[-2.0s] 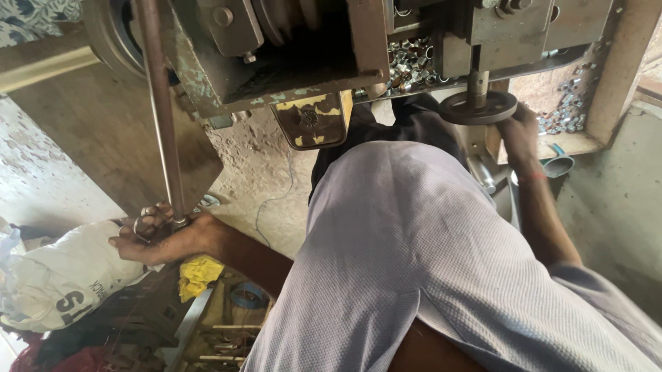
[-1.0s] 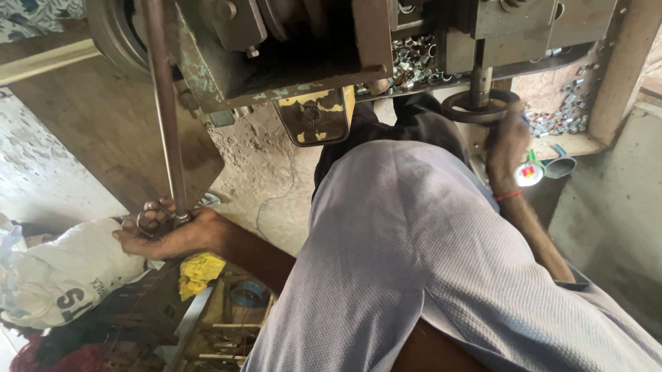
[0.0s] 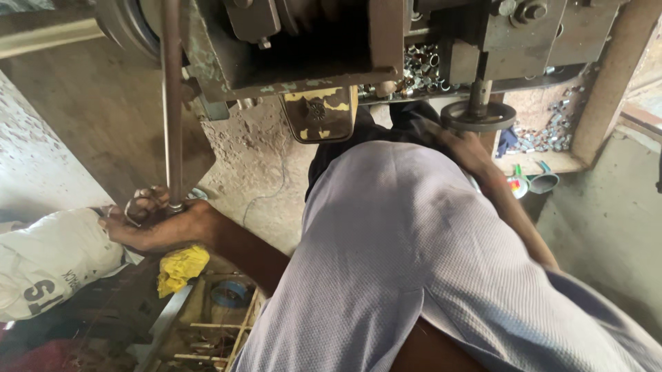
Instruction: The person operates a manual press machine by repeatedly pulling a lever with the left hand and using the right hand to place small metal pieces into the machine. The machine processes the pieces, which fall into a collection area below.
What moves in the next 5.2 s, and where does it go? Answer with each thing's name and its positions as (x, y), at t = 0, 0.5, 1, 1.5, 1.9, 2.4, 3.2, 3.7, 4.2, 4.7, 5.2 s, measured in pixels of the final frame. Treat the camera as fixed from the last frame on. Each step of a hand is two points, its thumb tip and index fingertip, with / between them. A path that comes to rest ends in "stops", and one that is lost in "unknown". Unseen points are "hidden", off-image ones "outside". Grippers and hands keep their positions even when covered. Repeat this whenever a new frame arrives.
left hand: (104, 225)/(116, 207) (107, 223)/(124, 209) (108, 223)/(119, 202) (107, 230)/(112, 204) (119, 234)/(130, 210) (98, 230)/(110, 211) (102, 228)/(115, 208) (103, 227)/(114, 205) (100, 234)/(116, 210) (103, 232)/(113, 214) (107, 231)/(112, 213)
right hand: (455, 132)/(449, 130) (499, 123)/(475, 126) (542, 110)/(496, 131) (488, 128)/(478, 129) (473, 126)/(462, 120) (463, 126)/(462, 121) (522, 115)/(484, 126) (480, 140)/(472, 141) (440, 130)/(444, 132) (464, 132)/(458, 128) (539, 113)/(495, 127)

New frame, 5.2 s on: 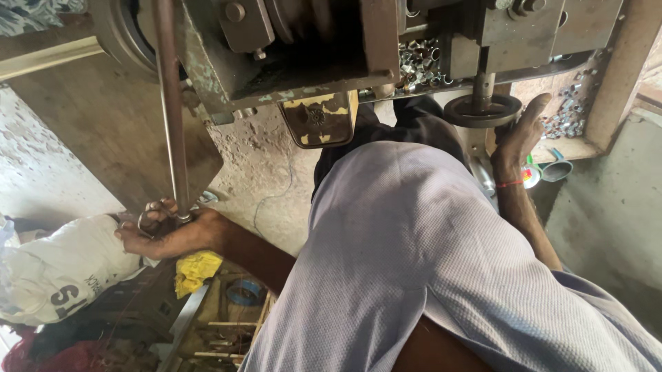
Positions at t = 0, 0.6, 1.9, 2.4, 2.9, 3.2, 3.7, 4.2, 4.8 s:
left hand: (120, 237)/(125, 219) (116, 233)/(127, 216) (117, 236)/(124, 219) (118, 234)/(124, 217) (121, 234)/(129, 215) (129, 237)/(139, 220) (116, 236)/(120, 217) stops
right hand: (550, 100)/(503, 116) (497, 121)/(487, 122) (544, 101)/(499, 100) (488, 116)/(473, 120) (460, 138)/(454, 139) (473, 117)/(472, 116) (467, 117)/(470, 108) (551, 103)/(499, 106) (470, 110)/(468, 107)

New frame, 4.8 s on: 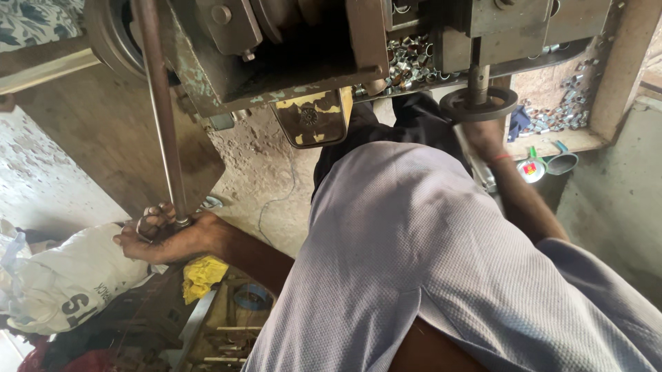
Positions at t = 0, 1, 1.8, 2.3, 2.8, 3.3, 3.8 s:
right hand: (467, 104)/(465, 101) (481, 115)/(480, 105) (549, 94)/(511, 121) (493, 108)/(483, 112) (465, 111)/(462, 106) (456, 118)/(454, 116) (550, 91)/(497, 96)

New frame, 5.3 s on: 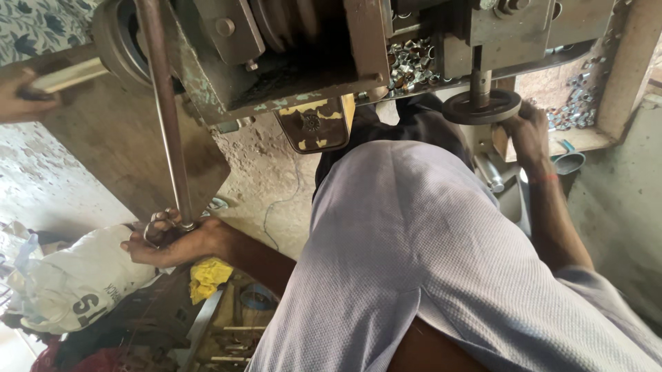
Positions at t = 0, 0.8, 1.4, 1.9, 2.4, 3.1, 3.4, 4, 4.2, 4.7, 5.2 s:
left hand: (127, 246)/(126, 234) (130, 246)/(126, 228) (123, 244)/(130, 228) (137, 249)/(149, 228) (125, 245)/(132, 228) (125, 244)/(132, 227) (125, 239)/(139, 222) (131, 241)/(143, 225) (132, 245)/(142, 227) (127, 245)/(124, 226) (127, 243)/(121, 226)
right hand: (481, 125)/(479, 114) (553, 96)/(514, 118) (480, 107)/(473, 107) (480, 108)/(477, 106) (472, 108)/(476, 99) (553, 91)/(506, 106) (512, 101)/(487, 113) (458, 119)/(454, 118) (471, 107)/(464, 105) (461, 115)/(459, 111) (550, 91)/(500, 102)

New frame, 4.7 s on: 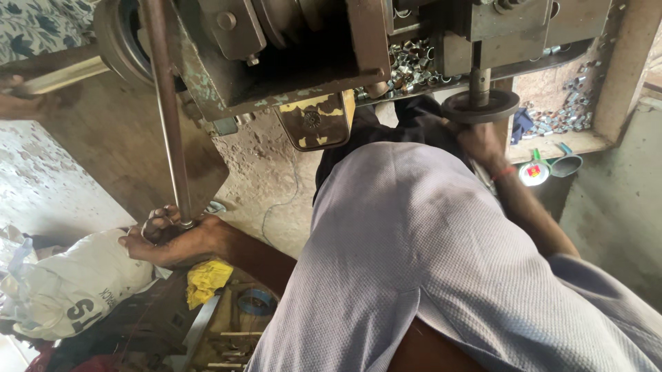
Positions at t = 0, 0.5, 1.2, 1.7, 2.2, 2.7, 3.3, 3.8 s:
left hand: (124, 245)/(121, 226) (124, 242)/(119, 226) (123, 242)/(123, 224) (130, 248)/(141, 230) (116, 248)/(134, 228) (125, 243)/(122, 227) (119, 242)/(121, 224) (124, 245)/(141, 227)
right hand: (459, 117)/(457, 114) (546, 94)/(497, 105) (468, 108)/(464, 107) (478, 113)/(466, 104) (474, 108)/(474, 105) (541, 91)/(493, 103) (454, 107)/(457, 109) (473, 116)/(465, 111)

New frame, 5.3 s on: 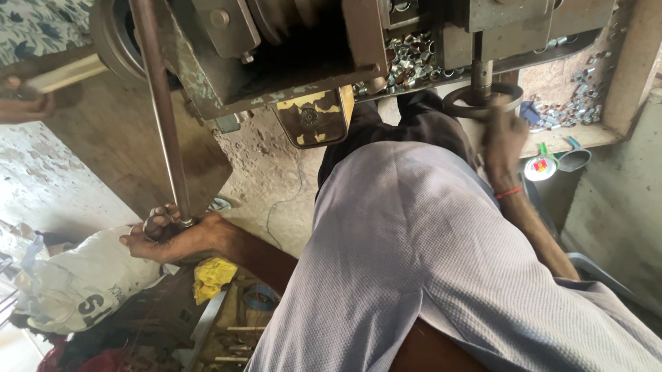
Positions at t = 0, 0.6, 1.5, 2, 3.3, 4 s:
right hand: (498, 103)/(479, 121) (450, 118)/(453, 108) (497, 104)/(479, 115) (551, 88)/(506, 112) (490, 116)/(484, 109) (555, 87)/(504, 101)

